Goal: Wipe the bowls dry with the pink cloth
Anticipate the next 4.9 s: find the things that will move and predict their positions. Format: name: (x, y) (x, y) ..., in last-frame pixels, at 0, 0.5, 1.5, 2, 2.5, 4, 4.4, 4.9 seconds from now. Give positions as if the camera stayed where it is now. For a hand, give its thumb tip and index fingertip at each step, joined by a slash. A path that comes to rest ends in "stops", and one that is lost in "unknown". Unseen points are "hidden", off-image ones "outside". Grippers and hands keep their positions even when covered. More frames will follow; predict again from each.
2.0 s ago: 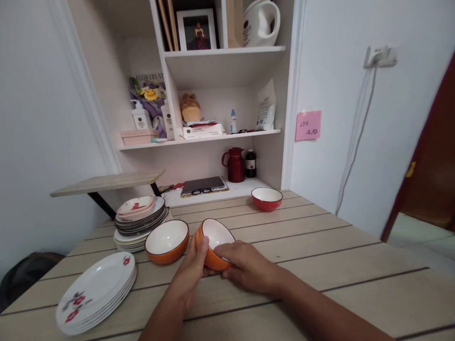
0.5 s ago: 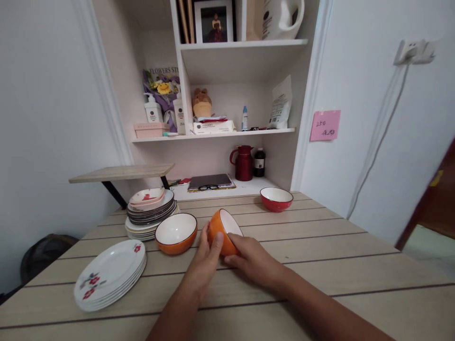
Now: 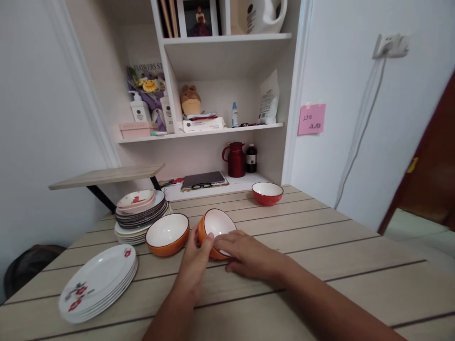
right hand: (228, 270)/(212, 256) (220, 263)/(211, 253) (221, 268)/(214, 254) (223, 262)/(218, 256) (229, 268)/(218, 257) (229, 264)/(218, 261) (222, 266)/(212, 252) (228, 263)/(216, 254)

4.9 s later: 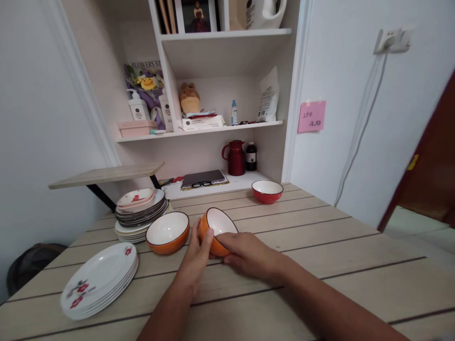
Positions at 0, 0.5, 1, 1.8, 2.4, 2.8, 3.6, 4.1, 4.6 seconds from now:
right hand: (227, 261)/(215, 252) (232, 271)/(214, 253) (223, 263)/(212, 246) (223, 263)/(215, 247) (222, 257)/(219, 250) (233, 263)/(216, 247) (221, 265)/(211, 252) (228, 257)/(214, 253) (221, 274)/(204, 244)

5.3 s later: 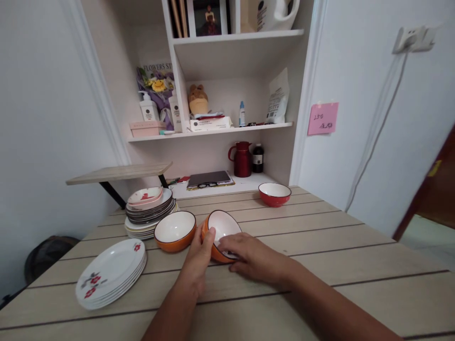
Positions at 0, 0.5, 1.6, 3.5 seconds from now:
small pale pink cloth: (226, 251) (222, 240) hidden hidden
right hand: (234, 270)/(217, 258) (236, 257)/(221, 258) (238, 258)/(221, 257) (233, 259)/(216, 249)

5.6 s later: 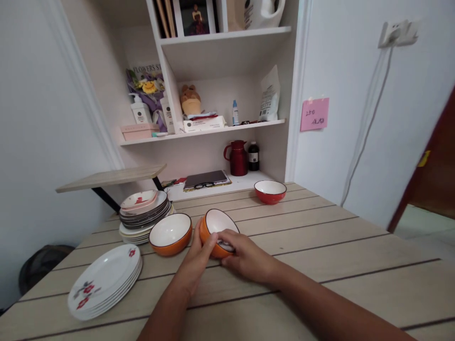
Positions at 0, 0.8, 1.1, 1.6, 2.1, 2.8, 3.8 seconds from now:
small pale pink cloth: (224, 244) (227, 240) (228, 239) (222, 238) (217, 238) hidden (219, 243)
right hand: (226, 265)/(208, 244) (226, 259)/(212, 251) (220, 251)/(211, 242) (235, 256)/(217, 248) (235, 264)/(215, 251) (223, 278)/(203, 250) (221, 271)/(215, 256)

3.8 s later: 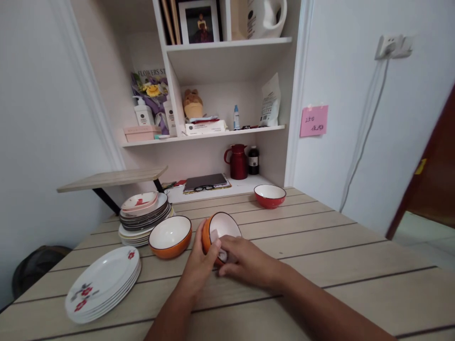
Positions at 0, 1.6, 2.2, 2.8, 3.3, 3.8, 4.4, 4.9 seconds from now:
small pale pink cloth: (219, 246) (225, 254) (226, 241) (219, 236) stops
left hand: (218, 236)/(206, 220) (215, 233)/(207, 222) (214, 231)/(208, 221) stops
right hand: (220, 275)/(214, 259) (225, 279)/(214, 254) (236, 278)/(220, 264) (221, 263)/(210, 256) (229, 268)/(211, 259) (223, 263)/(211, 255) (229, 270)/(211, 254) (221, 263)/(213, 255)

